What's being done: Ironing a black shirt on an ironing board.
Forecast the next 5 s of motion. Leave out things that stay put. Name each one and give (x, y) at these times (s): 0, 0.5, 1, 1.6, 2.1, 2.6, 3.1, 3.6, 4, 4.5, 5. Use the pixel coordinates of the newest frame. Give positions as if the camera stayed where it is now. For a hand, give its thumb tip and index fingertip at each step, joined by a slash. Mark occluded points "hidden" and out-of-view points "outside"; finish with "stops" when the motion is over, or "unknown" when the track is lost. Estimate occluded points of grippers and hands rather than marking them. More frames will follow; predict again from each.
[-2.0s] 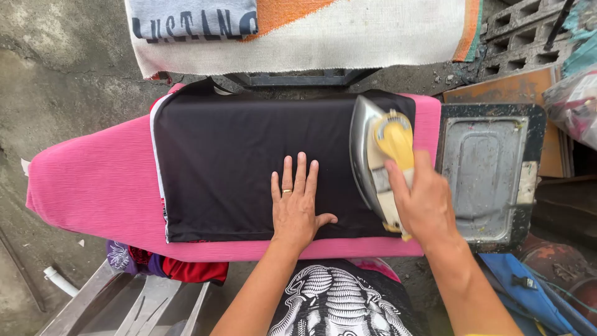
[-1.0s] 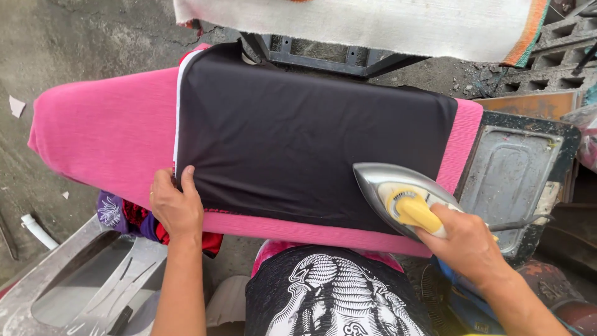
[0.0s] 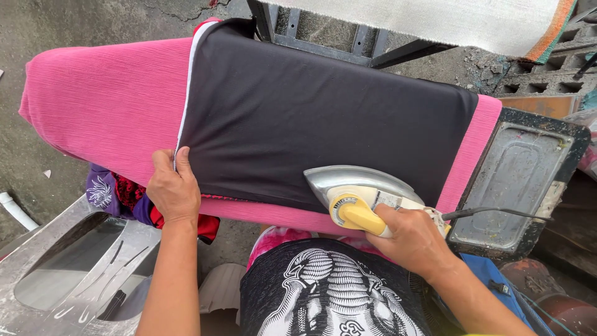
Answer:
cream and yellow iron: (366, 200) (397, 195) (435, 236) (411, 202) (407, 156) (371, 188) (322, 182) (273, 180) (327, 192) (284, 174) (242, 171)
black shirt: (322, 129) (327, 131) (330, 127) (327, 131) (324, 130) (324, 131) (321, 127) (315, 130) (317, 129) (313, 126) (309, 128)
left hand: (185, 147)/(174, 156) (186, 146)/(175, 155) (186, 142)/(174, 150) (183, 146)/(173, 157) (182, 147)/(173, 155) (179, 148)/(174, 155) stops
right hand: (369, 233)/(378, 218) (403, 218)/(417, 205) (445, 245)/(452, 244) (417, 211)/(426, 208) (414, 159)/(423, 159) (371, 213)/(381, 202) (316, 210)/(327, 202) (262, 212)/(275, 199) (324, 220)/(334, 204) (278, 200)/(292, 187) (232, 199)/(247, 183)

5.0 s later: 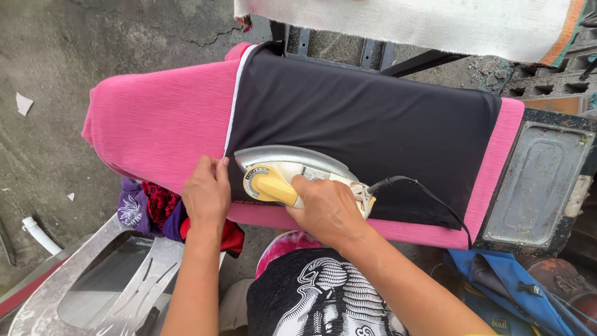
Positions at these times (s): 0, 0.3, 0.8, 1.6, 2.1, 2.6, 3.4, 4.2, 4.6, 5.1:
cream and yellow iron: (297, 180) (328, 187) (332, 174) (285, 135) (266, 128) (250, 137) (264, 188) (335, 211) (400, 214) (372, 142)
black shirt: (359, 140) (366, 142) (364, 140) (363, 147) (353, 150) (344, 147) (343, 145) (364, 148) stops
left hand: (224, 158)/(217, 167) (240, 99)/(235, 102) (249, 77)/(238, 81) (217, 86)/(210, 73) (232, 181)/(219, 185) (219, 181)/(213, 182) (209, 197)/(198, 184) (254, 176)/(254, 151) (288, 202)/(255, 145) (290, 202)/(254, 143)
right hand: (288, 207)/(301, 192) (324, 213)/(338, 203) (330, 199)/(346, 194) (272, 153)/(292, 150) (255, 146)/(272, 138) (244, 152)/(265, 148) (264, 218)/(273, 201) (339, 244)/(337, 222) (402, 242)/(411, 231) (370, 149)/(384, 143)

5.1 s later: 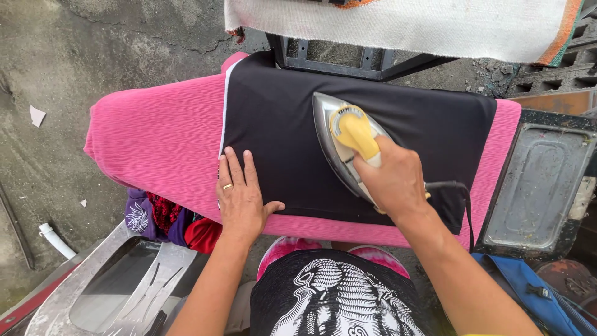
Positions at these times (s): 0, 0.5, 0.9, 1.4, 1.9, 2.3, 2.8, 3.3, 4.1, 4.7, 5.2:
cream and yellow iron: (356, 145) (370, 172) (405, 201) (404, 136) (416, 202) (439, 204) (459, 152) (464, 205) (437, 189) (363, 154) (322, 151)
left hand: (284, 207)/(245, 152) (313, 203)/(306, 138) (326, 216)/(315, 142) (327, 215)/(321, 140) (355, 209)/(334, 138) (372, 223)/(374, 151) (372, 222)/(385, 154) (370, 222)/(383, 153) (330, 150)/(305, 108) (273, 122)/(220, 92) (235, 111)/(224, 116)
right hand: (355, 153)/(369, 145) (370, 189)/(380, 174) (409, 220)/(421, 212) (413, 130)/(420, 135) (423, 220)/(436, 215) (450, 208)/(457, 213) (474, 146)/(480, 152) (479, 208)/(485, 214) (445, 192)/(451, 191) (355, 158)/(361, 165) (309, 160)/(316, 170)

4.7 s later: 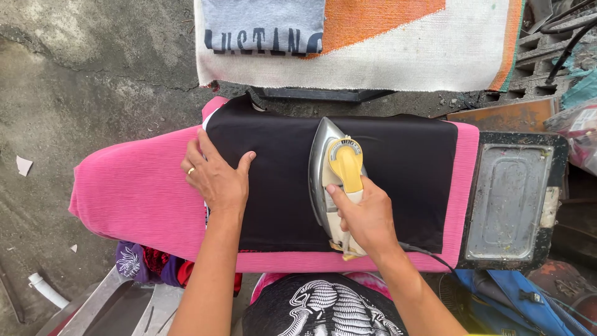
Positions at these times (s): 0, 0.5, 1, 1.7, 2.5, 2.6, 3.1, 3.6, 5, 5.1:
cream and yellow iron: (338, 182) (297, 184) (256, 186) (258, 222) (322, 201) (340, 199) (419, 209) (445, 214) (513, 225) (523, 225)
left hand: (253, 155)/(199, 132) (216, 147)/(206, 153) (214, 166)/(207, 153) (164, 174)/(166, 165) (276, 192)/(248, 163) (281, 192)/(248, 162) (283, 179)/(253, 147) (283, 178)/(253, 145) (273, 187)/(232, 159) (273, 187)/(231, 159)
right hand: (330, 187)/(337, 193) (286, 194)/(294, 202) (239, 194)/(251, 197) (256, 252)/(260, 238) (324, 207)/(332, 203) (345, 201)/(352, 195) (426, 206)/(428, 217) (455, 211)/(455, 224) (519, 220)/(516, 230) (528, 218)/(525, 230)

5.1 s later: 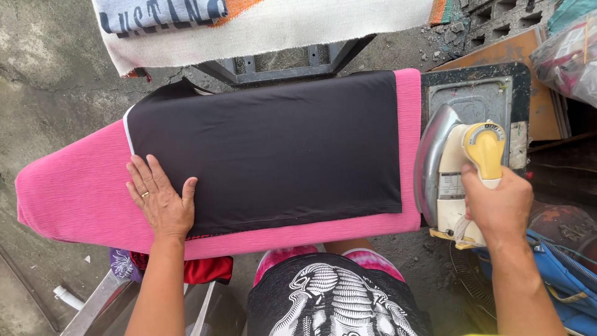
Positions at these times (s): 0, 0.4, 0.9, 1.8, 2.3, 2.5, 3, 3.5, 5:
cream and yellow iron: (457, 175) (483, 166) (480, 160) (486, 163) stops
black shirt: (269, 154) (269, 154) (269, 154) (272, 156) (260, 142) (260, 133) (286, 187) (283, 163) (280, 161)
left hand: (195, 177)/(148, 157) (195, 178)/(148, 157) (194, 177)/(145, 158) (153, 170)/(126, 163) (112, 156)/(113, 145) (62, 176)/(68, 150) (121, 281)/(141, 249) (181, 254)/(186, 243) (147, 107)/(145, 116)
right hand: (465, 166)/(466, 180) (494, 157)/(495, 167) (483, 152)/(517, 156) (387, 121)/(403, 119) (400, 101)/(403, 99) (445, 101)/(447, 100) (449, 228)/(448, 226) (394, 221)/(395, 213) (388, 86)/(393, 91)

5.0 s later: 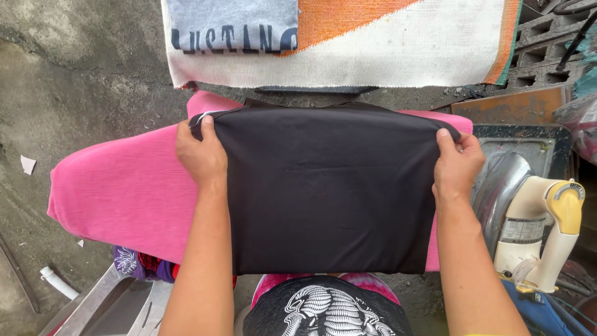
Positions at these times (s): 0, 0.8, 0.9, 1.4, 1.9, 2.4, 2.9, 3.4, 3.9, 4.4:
cream and yellow iron: (528, 222) (528, 222) (528, 222) (528, 222) (528, 222) (528, 222) (523, 218) (506, 224) (420, 245) (424, 233)
black shirt: (326, 187) (321, 190) (321, 190) (319, 196) (321, 198) (326, 193) (324, 191) (324, 191) (308, 182) (308, 180)
left hand: (207, 116)/(201, 124) (201, 135)/(195, 138) (200, 149)/(196, 152) (206, 220)/(204, 223) (202, 229)/(196, 240) (202, 228)/(194, 236) (394, 230)/(401, 206) (423, 152)/(450, 132) (425, 137)/(429, 127) (438, 133)/(442, 127)
right hand: (442, 131)/(446, 136) (445, 141)/(446, 149) (445, 151)/(445, 158) (433, 223)/(432, 234) (431, 236)/(436, 242) (435, 238)/(446, 246) (533, 226)/(570, 227) (521, 228)/(535, 234) (422, 266)/(436, 262) (417, 249)/(433, 252)

